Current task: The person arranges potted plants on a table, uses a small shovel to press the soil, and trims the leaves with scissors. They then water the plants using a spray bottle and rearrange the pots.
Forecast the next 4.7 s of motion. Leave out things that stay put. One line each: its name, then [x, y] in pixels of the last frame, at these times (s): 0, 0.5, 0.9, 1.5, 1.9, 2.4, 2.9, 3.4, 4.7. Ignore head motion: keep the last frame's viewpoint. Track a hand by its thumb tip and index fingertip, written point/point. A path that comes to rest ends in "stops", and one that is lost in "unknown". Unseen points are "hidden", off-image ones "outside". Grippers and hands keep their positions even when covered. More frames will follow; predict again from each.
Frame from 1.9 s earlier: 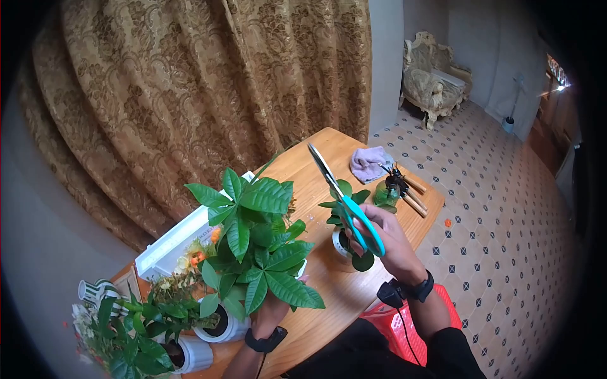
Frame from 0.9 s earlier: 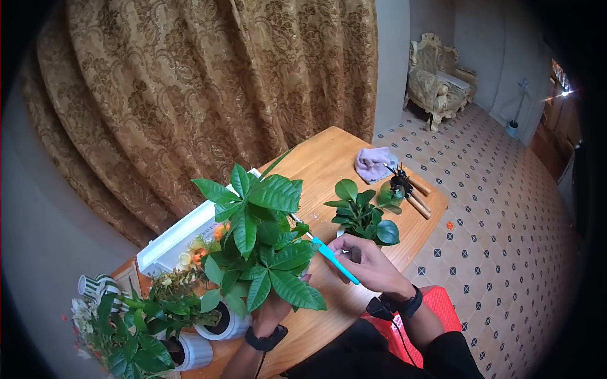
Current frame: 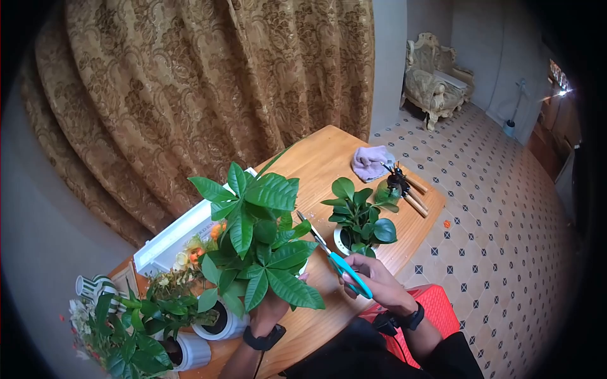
teal-handled scissors: [336, 260] [330, 261] [337, 237] [330, 224] [332, 209] [350, 223] [349, 222] [348, 224] [400, 224]
tall money tree in white angular pot: [263, 242] [264, 240] [264, 241] [265, 241] [265, 240] [268, 238] [271, 234] [272, 233] [266, 236]
left hand: [309, 278]/[297, 265] [310, 277]/[298, 262] [302, 283]/[292, 269] [302, 283]/[292, 266] [310, 279]/[298, 262] [305, 280]/[295, 263] [316, 275]/[305, 265] [303, 282]/[284, 258] [300, 292]/[252, 263]
right hand: [342, 276]/[341, 275] [338, 277]/[333, 275] [347, 249]/[343, 258] [325, 224]/[326, 231] [338, 220]/[340, 228] [359, 234]/[355, 244] [362, 230]/[353, 246] [357, 232]/[352, 245] [421, 238]/[396, 235]

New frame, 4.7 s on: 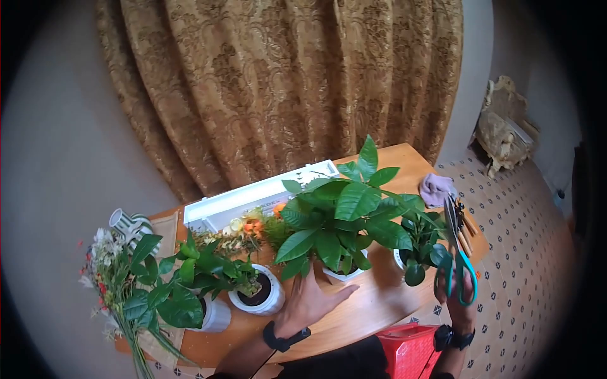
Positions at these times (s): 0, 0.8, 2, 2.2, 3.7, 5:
teal-handled scissors: [457, 252] [386, 327] [322, 317] [315, 312] [284, 294] [282, 293]
left hand: [353, 288]/[318, 248] [268, 318]/[214, 301] [263, 305]/[249, 281] [263, 304]/[251, 283] [268, 312]/[248, 283] [267, 310]/[249, 284]
right hand: [470, 270]/[449, 262] [397, 348]/[388, 331] [346, 343]/[319, 326] [336, 329]/[312, 315] [282, 317]/[294, 302] [290, 312]/[293, 303]

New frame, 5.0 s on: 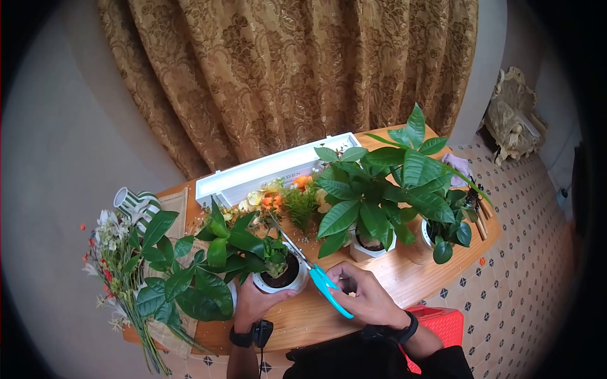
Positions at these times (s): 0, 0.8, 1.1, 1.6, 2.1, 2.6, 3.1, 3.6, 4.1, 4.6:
teal-handled scissors: [316, 272] [322, 274] [318, 272] [314, 274] [319, 269] [321, 252] [304, 257] [307, 256] [333, 284] [325, 286]
right hand: [326, 293]/[327, 282] [329, 311]/[343, 278] [325, 303]/[342, 272] [323, 303]/[337, 276] [328, 298]/[343, 271] [328, 282]/[340, 257] [318, 282]/[320, 264] [322, 280]/[324, 265] [335, 316]/[351, 283] [328, 314]/[348, 286]

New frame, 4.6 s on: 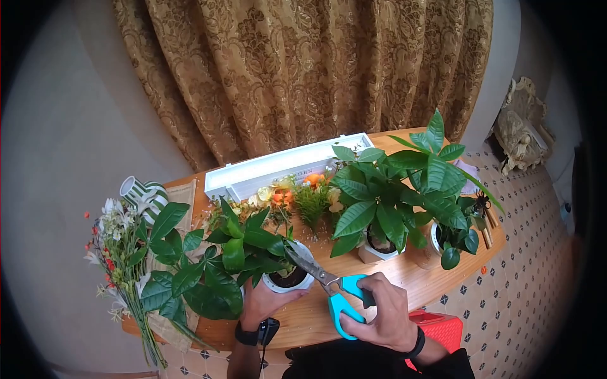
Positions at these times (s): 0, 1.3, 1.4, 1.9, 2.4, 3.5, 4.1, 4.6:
teal-handled scissors: [337, 287] [339, 300] [331, 301] [323, 294] [326, 294] [318, 287] [338, 283] [321, 283]
right hand: [338, 315]/[360, 287] [344, 323]/[363, 295] [339, 324]/[358, 296] [332, 320]/[350, 294] [334, 318]/[352, 294] [329, 312]/[347, 288] [338, 311]/[359, 284] [328, 312]/[349, 285]

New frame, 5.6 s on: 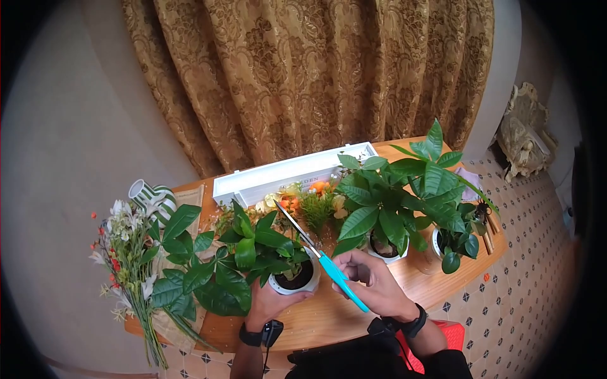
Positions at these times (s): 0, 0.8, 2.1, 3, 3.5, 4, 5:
teal-handled scissors: [324, 260] [347, 267] [324, 304] [342, 289] [333, 290] [338, 287] [331, 276]
right hand: [336, 284]/[331, 270] [352, 297]/[344, 277] [344, 331]/[323, 307] [344, 308]/[345, 298] [339, 308]/[335, 301] [344, 304]/[340, 297] [338, 294]/[342, 282]

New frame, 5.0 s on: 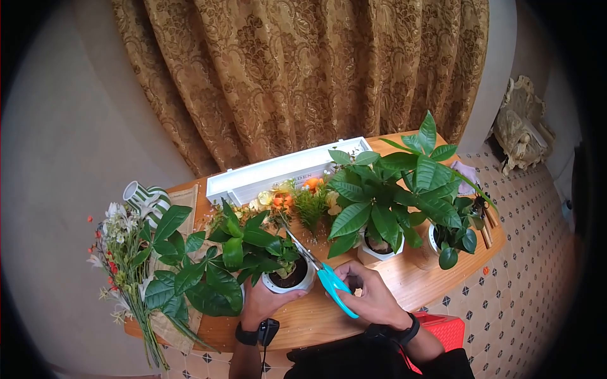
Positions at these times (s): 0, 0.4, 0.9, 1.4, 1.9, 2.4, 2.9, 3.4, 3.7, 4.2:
teal-handled scissors: [324, 274] [331, 270] [332, 286] [329, 290] [331, 289] [328, 277] [322, 279] [330, 274] [328, 267] [329, 264]
right hand: [331, 292]/[336, 280] [337, 291]/[341, 279] [339, 309]/[343, 291] [334, 311]/[339, 295] [337, 310]/[342, 293] [337, 300]/[346, 278] [331, 302]/[340, 281] [338, 298]/[346, 278] [345, 293]/[355, 266] [349, 291]/[358, 265]

